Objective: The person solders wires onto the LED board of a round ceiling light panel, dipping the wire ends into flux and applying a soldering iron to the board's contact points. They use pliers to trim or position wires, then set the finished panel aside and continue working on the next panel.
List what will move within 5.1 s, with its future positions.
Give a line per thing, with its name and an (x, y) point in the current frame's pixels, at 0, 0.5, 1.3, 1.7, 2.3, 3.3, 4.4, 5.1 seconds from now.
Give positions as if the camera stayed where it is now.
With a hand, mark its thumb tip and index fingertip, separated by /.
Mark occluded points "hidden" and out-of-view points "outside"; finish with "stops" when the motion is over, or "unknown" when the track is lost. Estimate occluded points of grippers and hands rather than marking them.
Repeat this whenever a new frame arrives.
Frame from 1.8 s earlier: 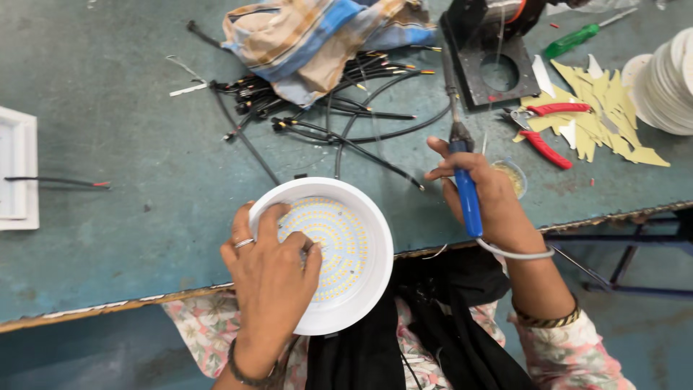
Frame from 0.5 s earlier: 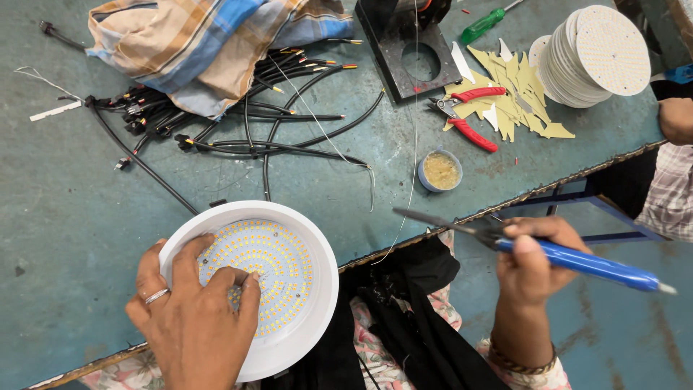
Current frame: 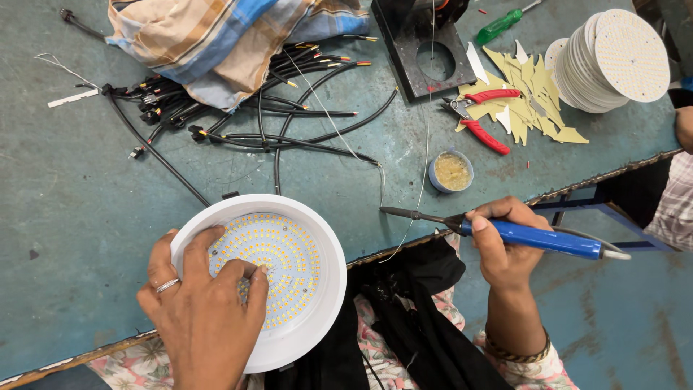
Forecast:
blue soldering iron: (500, 231) (503, 242) (402, 255) (403, 251) (390, 251) (369, 262) (375, 259) (363, 248)
round white LED light panel: (258, 283) (279, 264) (287, 260) (287, 257) (286, 255) (277, 256) stops
left hand: (259, 277)/(245, 272) (274, 260)/(261, 255) (279, 258)/(267, 254) (281, 258)/(270, 254) (280, 255)/(270, 252) (271, 255)/(261, 252) stops
right hand: (479, 214)/(477, 216) (517, 235)/(512, 238) (374, 250)/(381, 246) (377, 247)/(383, 241) (359, 250)/(366, 244) (338, 259)/(348, 252) (339, 256)/(346, 251) (330, 248)/(340, 243)

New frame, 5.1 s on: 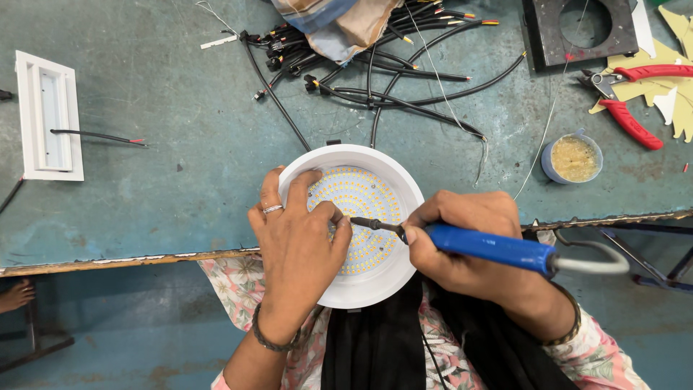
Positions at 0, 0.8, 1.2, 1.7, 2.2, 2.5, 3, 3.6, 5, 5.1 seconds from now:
blue soldering iron: (446, 238) (487, 235) (520, 220) (516, 215) (512, 214) (512, 213) (513, 213) (520, 216) stops
round white LED light panel: (345, 226) (349, 226) (351, 224) (352, 220) stops
left hand: (343, 223)/(333, 222) (345, 222)/(335, 219) (344, 218)/(334, 210) (319, 223)/(332, 212) (331, 229)/(341, 217) (333, 224)/(339, 218) (329, 219)/(335, 215) (336, 233)/(346, 227) (333, 228)/(346, 220) (339, 228)/(346, 221)
right hand: (408, 230)/(419, 226) (448, 222)/(457, 221) (484, 206)/(486, 199) (500, 205)/(500, 199) (494, 205)/(494, 198) (495, 204)/(495, 196) (496, 205)/(496, 197) (502, 208)/(502, 199) stops

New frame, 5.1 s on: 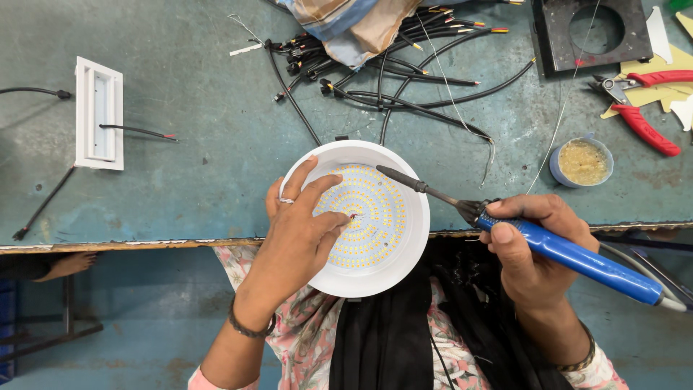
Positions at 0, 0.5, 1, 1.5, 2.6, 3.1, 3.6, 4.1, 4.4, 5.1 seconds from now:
blue soldering iron: (516, 229) (476, 215) (440, 191) (446, 184) (450, 191) (436, 183) (430, 174) (678, 189) (658, 160) (478, 166)
round white LED light panel: (353, 219) (355, 217) (365, 213) (366, 211) (368, 216) (370, 216) (389, 211) (353, 225) (338, 222) (375, 215)
small blue flux cup: (581, 163) (581, 163) (581, 163) (581, 163) (581, 163) (581, 163) (581, 163) (581, 163) (581, 163) (416, 210)
left hand: (340, 231)/(347, 225) (356, 229)/(356, 223) (375, 221)/(373, 217) (353, 220)/(366, 213) (366, 225)/(368, 225) (367, 217)/(364, 213) (378, 212)/(376, 204) (358, 230)/(351, 218) (344, 228)/(335, 217) (371, 215)/(363, 208)
right hand: (499, 220)/(501, 212) (472, 242)/(478, 199) (441, 222)/(445, 182) (442, 212)/(447, 177) (450, 226)/(457, 187) (423, 225)/(425, 203) (423, 212)/(418, 191) (560, 201)/(662, 179) (546, 188)/(634, 167) (420, 245)/(453, 200)

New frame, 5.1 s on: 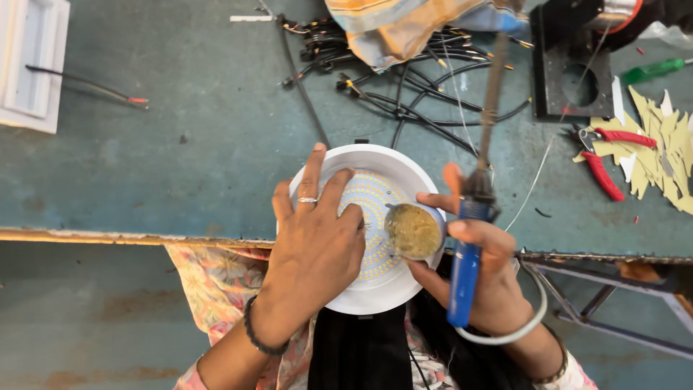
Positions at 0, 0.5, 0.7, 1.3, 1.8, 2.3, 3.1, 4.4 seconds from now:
blue soldering iron: (479, 195) (444, 185) (441, 186) (434, 184) (437, 181) (441, 183) (639, 219) (626, 229)
small blue flux cup: (415, 231) (392, 225) (388, 224) (386, 223) (388, 219) (390, 220) (556, 192) (561, 205)
right hand: (407, 264)/(459, 227) (393, 251)/(422, 218) (390, 251)/(420, 218) (386, 250)/(414, 217) (388, 245)/(417, 214) (390, 251)/(422, 213) (532, 218)/(635, 212) (538, 221)/(640, 221)

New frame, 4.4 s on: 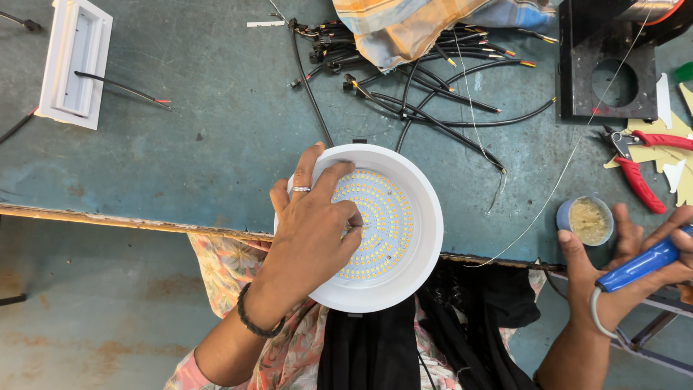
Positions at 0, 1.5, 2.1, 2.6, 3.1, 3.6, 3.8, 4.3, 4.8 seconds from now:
blue soldering iron: (666, 251) (607, 285) (652, 294) (522, 256) (503, 244) (506, 243) (501, 241) (523, 237) (528, 234)
round white LED light panel: (360, 227) (340, 234) (355, 230) (365, 225) (367, 224) (368, 222) stops
left hand: (355, 229)/(352, 229) (342, 237)/(344, 230) (355, 232)/(350, 229) (359, 225)/(357, 226) (361, 222)/(357, 221) stops
right hand: (564, 236)/(681, 244) (608, 273)/(605, 269) outside/(684, 291) (497, 239)/(500, 240) (476, 230)/(479, 225) (483, 227)/(486, 226) (476, 225)/(480, 222) (491, 221)/(495, 225) (500, 218)/(502, 222)

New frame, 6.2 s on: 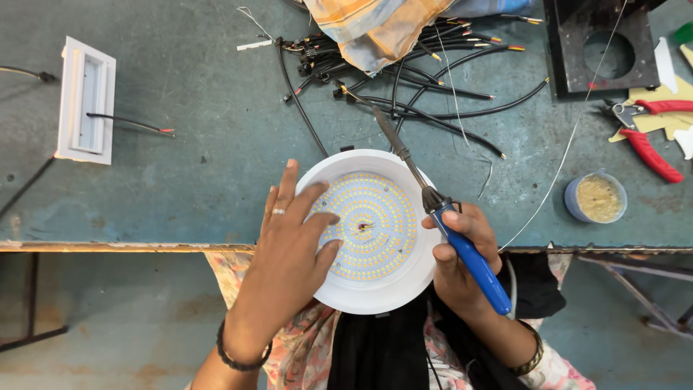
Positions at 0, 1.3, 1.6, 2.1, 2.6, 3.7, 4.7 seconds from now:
blue soldering iron: (443, 213) (432, 203) (431, 201) (431, 201) (432, 199) (492, 172) outside
left hand: (340, 244)/(336, 223) (344, 231)/(332, 233) (339, 235)/(345, 234) (347, 227)/(344, 228) (339, 239)/(340, 228) (378, 229)/(379, 228) (373, 229)/(375, 223)
right hand: (439, 256)/(454, 215) (423, 237)/(435, 200) (423, 235)/(437, 198) (421, 234)/(435, 198) (423, 231)/(437, 195) (472, 212)/(495, 183) (659, 91)/(681, 54)

